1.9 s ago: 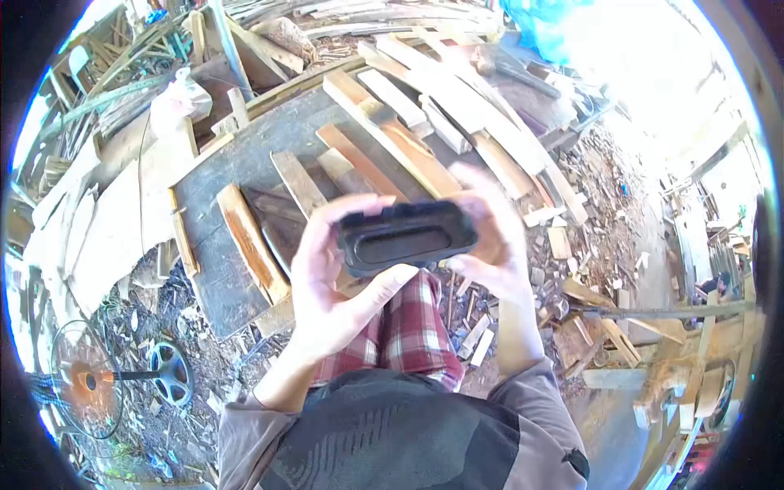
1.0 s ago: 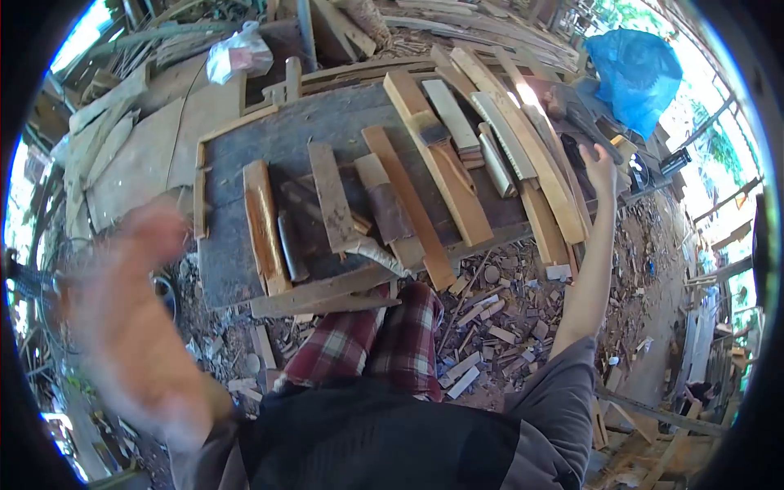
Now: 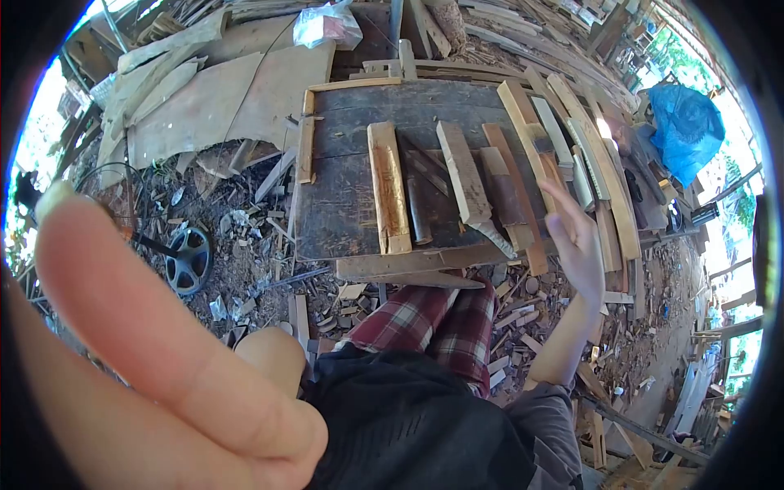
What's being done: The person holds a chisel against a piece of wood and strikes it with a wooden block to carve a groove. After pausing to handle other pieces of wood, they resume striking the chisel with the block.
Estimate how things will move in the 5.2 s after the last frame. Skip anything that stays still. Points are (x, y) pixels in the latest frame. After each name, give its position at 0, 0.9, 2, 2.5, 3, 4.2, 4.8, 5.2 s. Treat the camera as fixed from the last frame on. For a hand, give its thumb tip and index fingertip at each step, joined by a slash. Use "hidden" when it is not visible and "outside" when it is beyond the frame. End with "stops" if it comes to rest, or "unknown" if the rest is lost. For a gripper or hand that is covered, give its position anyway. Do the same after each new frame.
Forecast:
flat pale wooden block: (463, 173) (479, 166) (557, 258) (548, 242) (548, 239) (531, 168) (520, 158) (533, 157)
dark-handled chisel: (414, 196) (412, 190) (445, 198) (438, 166) (433, 167) (448, 155) stops
right hand: (547, 212)/(544, 186) (471, 203)/(498, 185) (542, 284)/(560, 269) (533, 274)/(555, 256) (535, 269)/(556, 253) (529, 208)/(544, 196) (505, 201)/(523, 182) (525, 195)/(542, 177)

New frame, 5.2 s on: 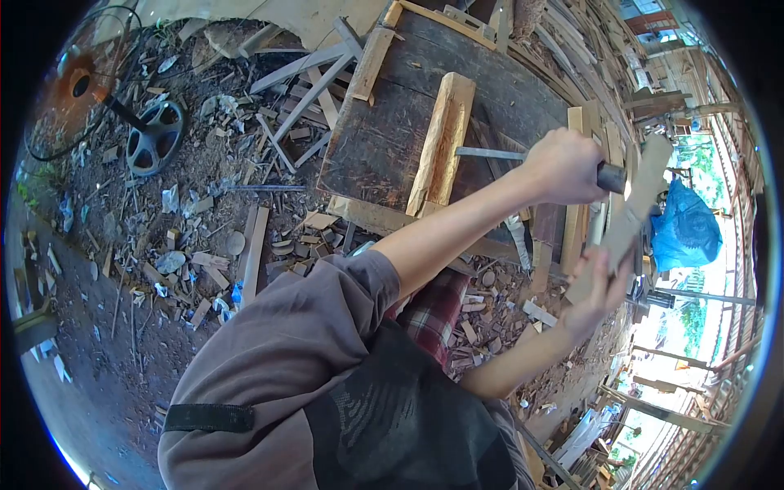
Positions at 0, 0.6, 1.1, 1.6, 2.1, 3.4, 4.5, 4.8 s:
flat pale wooden block: (625, 223) (621, 218) (640, 245) (640, 250) (617, 236) (619, 241) (598, 215) (597, 214)
dark-handled chisel: (540, 160) (536, 161) (534, 160) (533, 160) (527, 162) (521, 139) (524, 151) (523, 151)
left hand: (596, 195)/(584, 181) (590, 193)/(579, 177) (589, 191)/(577, 177) (589, 189)/(576, 176) (579, 195)/(569, 181) (587, 161)/(574, 145) (579, 184)/(568, 171) (573, 180)/(563, 169)
right hand: (610, 253)/(617, 238) (620, 250)/(619, 232) (621, 263)/(629, 245) (613, 254)/(618, 240) (608, 261)/(607, 251) (607, 267)/(609, 251) (599, 257)/(609, 239) (581, 249)/(609, 238)

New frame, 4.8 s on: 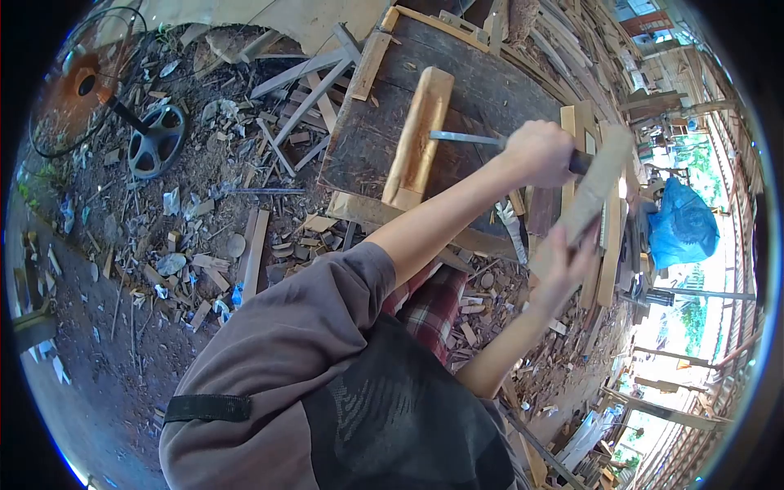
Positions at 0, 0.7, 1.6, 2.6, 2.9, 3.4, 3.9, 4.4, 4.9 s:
flat pale wooden block: (588, 202) (621, 252) (608, 244) (628, 241) (653, 280) (612, 217) (649, 275) (631, 237) (604, 237)
dark-handled chisel: (514, 146) (518, 140) (515, 151) (516, 162) (513, 156) (513, 153) (511, 151) (509, 147) (505, 147)
left hand: (564, 171)/(554, 161) (575, 164)/(564, 152) (582, 179)/(568, 159) (572, 195)/(568, 174) (571, 192)/(566, 171) (574, 179)/(560, 166) (570, 178)/(558, 165) (567, 174)/(554, 160) (564, 173)/(552, 162)
right hand: (574, 236)/(601, 226) (602, 271)/(617, 257) (588, 267)/(606, 252) (601, 266)/(620, 241) (618, 295)/(634, 267) (595, 250)/(622, 233) (589, 266)/(608, 245) (609, 267)/(636, 250) (601, 260)/(619, 241)

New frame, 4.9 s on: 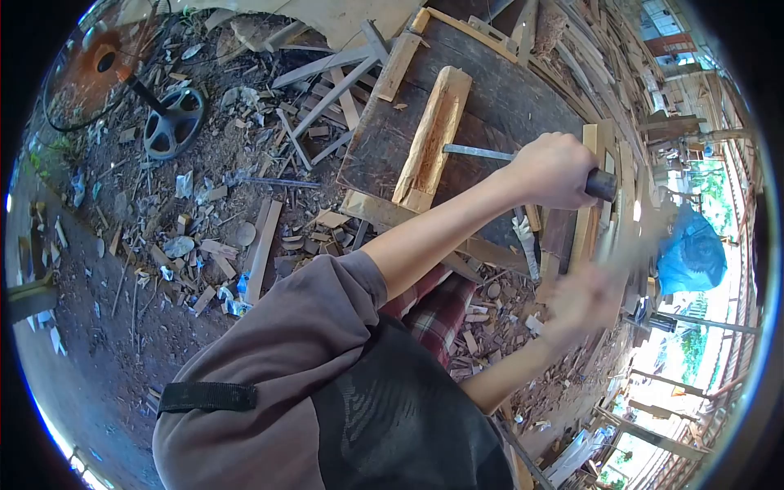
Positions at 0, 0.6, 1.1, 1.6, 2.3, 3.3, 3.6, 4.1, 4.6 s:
flat pale wooden block: (619, 263) (637, 269) (607, 236) (614, 266) (607, 280) (621, 267) (623, 269) (621, 263) (632, 254)
dark-handled chisel: (529, 163) (524, 164) (510, 156) (526, 179) (534, 178) (526, 162) (541, 157) (530, 148) (535, 144)
left hand: (585, 196)/(575, 183) (573, 201)/(568, 185) (569, 200)/(556, 180) (580, 222)/(577, 201) (586, 217)/(578, 199) (577, 193)/(572, 179) (596, 192)/(588, 180) (590, 172)/(580, 158) (597, 172)/(585, 156)
right hand: (613, 286)/(632, 268) (610, 285)/(610, 269) (592, 270)/(605, 244) (599, 297)/(610, 271) (597, 310)/(595, 289) (610, 289)/(608, 271) (611, 294)/(613, 276) (609, 289)/(611, 271) (621, 283)/(620, 264)

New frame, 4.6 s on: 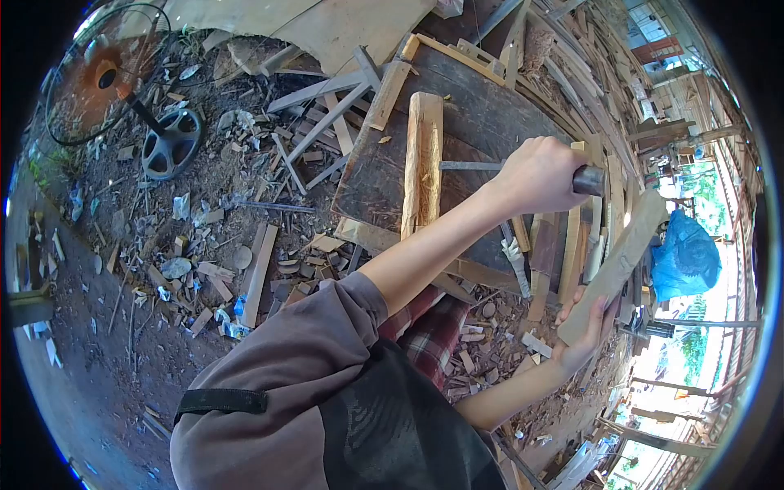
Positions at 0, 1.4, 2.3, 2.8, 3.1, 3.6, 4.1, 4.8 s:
flat pale wooden block: (617, 268) (603, 211) (668, 285) (623, 250) (626, 257) (658, 303) (594, 247) (587, 267)
dark-handled chisel: (519, 169) (514, 167) (504, 166) (518, 193) (519, 192) (520, 190) (510, 188) (497, 185)
left hand: (580, 192)/(569, 177) (572, 189)/(565, 179) (560, 191)/(551, 184) (579, 224)/(568, 210) (577, 222)/(567, 207) (570, 219)/(560, 207) (555, 214)/(550, 201) (544, 224)/(539, 212)
right hand: (608, 297)/(607, 278) (612, 251)/(610, 234) (619, 284)/(628, 258) (612, 277)/(637, 249) (615, 292)/(634, 265) (636, 319)/(645, 296) (591, 279)/(593, 264) (578, 291)/(586, 267)

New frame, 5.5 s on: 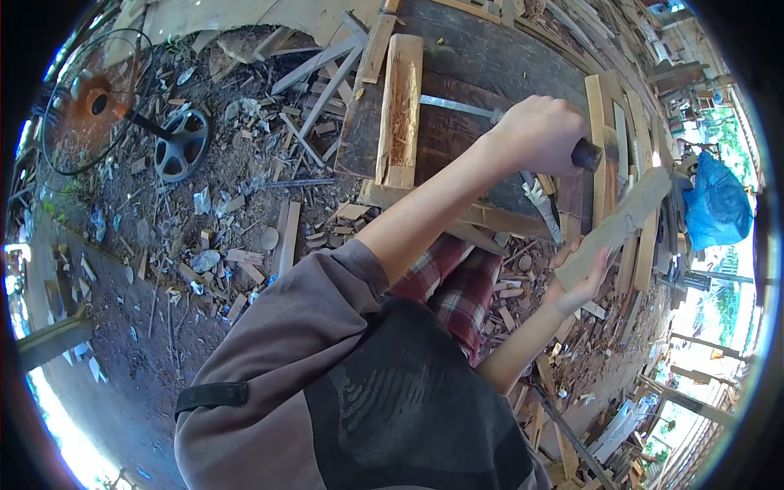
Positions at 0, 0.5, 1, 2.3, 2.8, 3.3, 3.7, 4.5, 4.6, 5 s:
flat pale wooden block: (616, 230) (616, 234) (665, 241) (615, 244) (615, 250) (608, 244) (609, 241) (608, 241) (610, 242) (630, 197)
dark-handled chisel: (510, 121) (503, 98) (497, 91) (550, 165) (555, 157) (543, 140) (542, 136) stops
left hand: (573, 161)/(563, 149) (575, 120)/(562, 107) (568, 111)/(555, 94) (605, 209)/(608, 187) (625, 174)/(612, 158) (619, 152)/(604, 135) (618, 147)/(602, 130) (614, 140)/(598, 120) (616, 139)/(599, 118) (614, 146)/(598, 126)
right hand: (608, 251)/(606, 229) (608, 257)/(607, 233) (660, 269)/(651, 237) (601, 266)/(612, 244) (606, 269)/(616, 249) (599, 263)/(609, 245) (600, 261)/(605, 242) (599, 261)/(603, 243) (602, 263)/(606, 243) (624, 249)/(647, 215)

